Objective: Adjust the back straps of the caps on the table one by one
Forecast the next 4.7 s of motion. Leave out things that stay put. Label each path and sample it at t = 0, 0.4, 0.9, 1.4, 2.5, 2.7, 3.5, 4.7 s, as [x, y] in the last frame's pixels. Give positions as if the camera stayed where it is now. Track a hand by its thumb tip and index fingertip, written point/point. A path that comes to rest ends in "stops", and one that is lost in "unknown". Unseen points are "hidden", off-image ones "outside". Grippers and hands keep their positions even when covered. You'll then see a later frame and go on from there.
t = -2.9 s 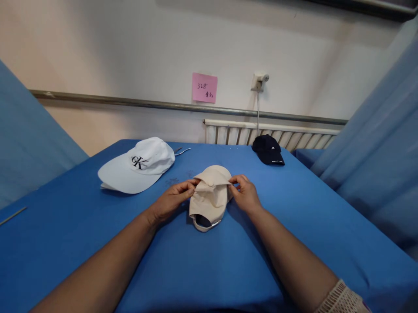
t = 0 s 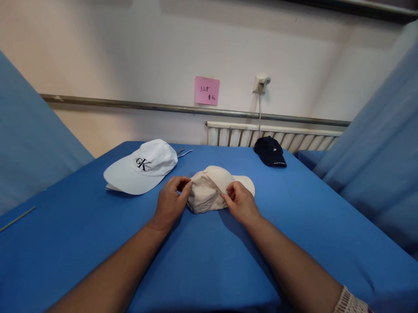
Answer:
beige baseball cap: [217, 188] [217, 187] [217, 185] [217, 191] [209, 218] [212, 216] [215, 209] [219, 212]
left hand: [192, 185]/[192, 183] [207, 200]/[199, 197] [196, 196]/[197, 196] [187, 191]/[186, 191] [202, 188]/[194, 185] [203, 184]/[196, 182] [207, 186]/[199, 182] [209, 185]/[203, 184]
right hand: [224, 194]/[227, 192] [223, 195]/[227, 192] [244, 180]/[249, 177] [239, 182]/[244, 190] [223, 195]/[222, 186] [226, 192]/[227, 184] [230, 182]/[228, 178] [234, 177]/[234, 179]

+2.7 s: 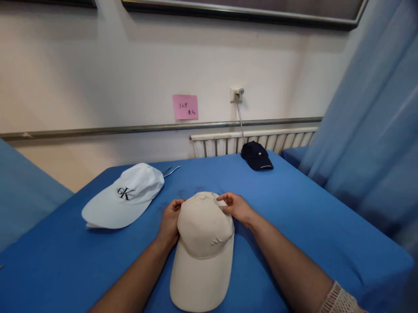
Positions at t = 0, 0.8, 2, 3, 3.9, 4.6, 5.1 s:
beige baseball cap: [204, 239] [208, 228] [212, 231] [209, 233] [209, 233] [207, 233] [207, 227]
left hand: [192, 206]/[185, 205] [196, 208]/[188, 204] [198, 206]/[192, 206] [191, 205]/[188, 216] [185, 202]/[182, 217] [189, 205]/[186, 216] [187, 204]/[186, 216]
right hand: [216, 210]/[217, 201] [219, 199]/[218, 194] [222, 192]/[223, 194] [224, 197]/[229, 202] [231, 187]/[235, 197] [237, 262]/[238, 293] [246, 247]/[248, 244]

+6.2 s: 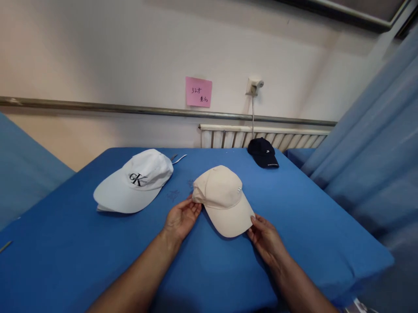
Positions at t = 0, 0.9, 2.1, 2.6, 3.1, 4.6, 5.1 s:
beige baseball cap: [224, 197] [290, 179] [294, 181] stops
white CK logo cap: [138, 180] [138, 180] [138, 180] [137, 181] hidden [221, 188] [210, 185]
left hand: [193, 203]/[193, 196] [206, 204]/[205, 199] [210, 207]/[208, 204] [133, 190]/[102, 186] unknown
right hand: [250, 217]/[249, 214] [311, 198]/[314, 200] unknown

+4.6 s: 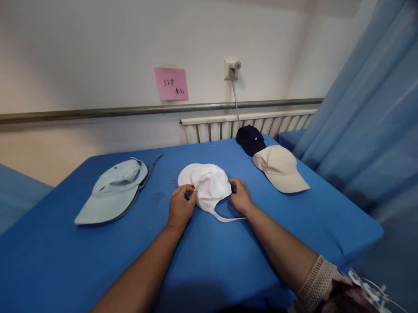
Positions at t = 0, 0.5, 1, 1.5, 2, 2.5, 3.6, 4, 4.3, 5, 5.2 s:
white CK logo cap: [206, 184] [194, 184] [194, 185] [192, 184] [190, 185] stops
left hand: [196, 192]/[195, 192] [172, 193]/[170, 187] [205, 226]/[208, 222] [205, 214]/[206, 218] [201, 208]/[201, 210] [200, 206]/[201, 209] [202, 208]/[201, 213] stops

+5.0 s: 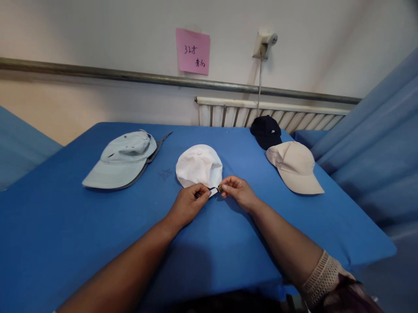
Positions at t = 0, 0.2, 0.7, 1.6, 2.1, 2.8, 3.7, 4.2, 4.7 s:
left hand: [211, 193]/[209, 198] [212, 193]/[209, 198] [212, 192]/[210, 198] [211, 195]/[210, 199] [212, 193]/[212, 196] [212, 194]/[213, 195] [215, 198]/[215, 191] [211, 197]/[211, 194] [209, 195]/[212, 189]

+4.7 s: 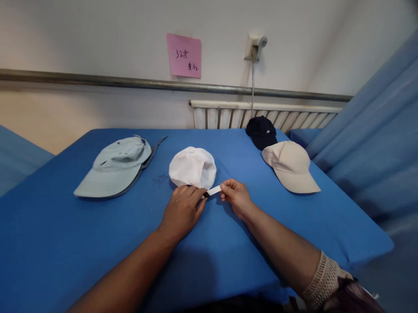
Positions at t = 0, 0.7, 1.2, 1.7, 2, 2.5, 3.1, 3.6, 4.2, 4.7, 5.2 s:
left hand: [205, 199]/[208, 194] [202, 198]/[205, 189] [203, 195]/[203, 193] [205, 193]/[203, 192] [199, 190]/[196, 192] [201, 190]/[199, 192] [205, 192]/[203, 191] [205, 192]/[203, 191] [204, 193]/[201, 192] [201, 192]/[199, 192] [201, 192]/[199, 191]
right hand: [219, 185]/[221, 190] [207, 187]/[211, 189] [207, 186]/[212, 191] [202, 191]/[205, 193] [200, 193]/[202, 195] [205, 189]/[206, 195] [206, 187]/[208, 194] [209, 186]/[212, 191] stops

